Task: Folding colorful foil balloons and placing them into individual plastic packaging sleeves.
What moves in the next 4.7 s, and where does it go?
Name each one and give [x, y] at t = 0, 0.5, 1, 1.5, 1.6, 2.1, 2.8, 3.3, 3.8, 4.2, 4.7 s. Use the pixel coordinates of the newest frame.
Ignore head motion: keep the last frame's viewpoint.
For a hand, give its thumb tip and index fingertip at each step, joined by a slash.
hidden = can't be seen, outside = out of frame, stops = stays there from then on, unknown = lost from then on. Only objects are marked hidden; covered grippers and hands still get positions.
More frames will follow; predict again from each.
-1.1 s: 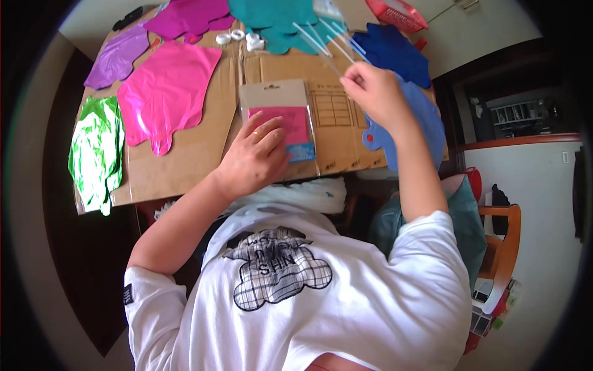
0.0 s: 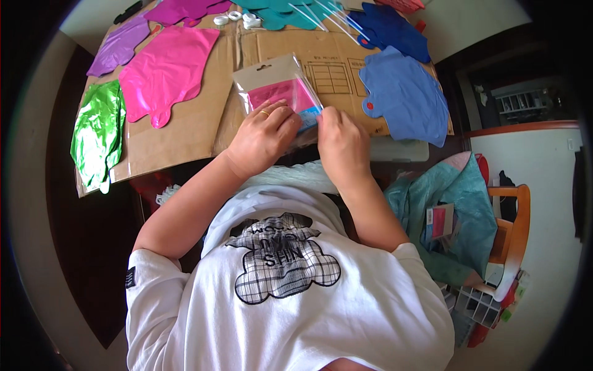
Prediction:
clear plastic sleeve with card and folded pink balloon: [278, 96] [276, 92] [280, 97] [290, 102] [291, 102] [291, 102] [291, 102] [279, 109] [279, 115] [280, 111] [283, 111]
thin white plastic straw: [309, 95] [298, 83] [303, 85] [314, 94] [314, 94] [314, 94] [313, 95] [302, 102] [304, 108] [306, 103] [307, 103]
left hand: [291, 131]/[298, 118] [292, 131]/[297, 118] [292, 132]/[299, 117] [289, 137]/[306, 126] [289, 136]/[305, 127] [288, 136]/[305, 127] [284, 137]/[303, 126] [267, 147]/[279, 138] [254, 160]/[250, 150] [260, 148]/[281, 126] [281, 151]/[306, 123]
right hand: [323, 122]/[325, 117] [320, 118]/[318, 101] [354, 133]/[354, 128] [339, 140]/[342, 137] [339, 141]/[343, 139] [339, 145]/[344, 139] [330, 241]/[333, 237] [354, 171]/[352, 149] [315, 149]/[314, 143] [319, 138]/[324, 121] [334, 117]/[342, 102]

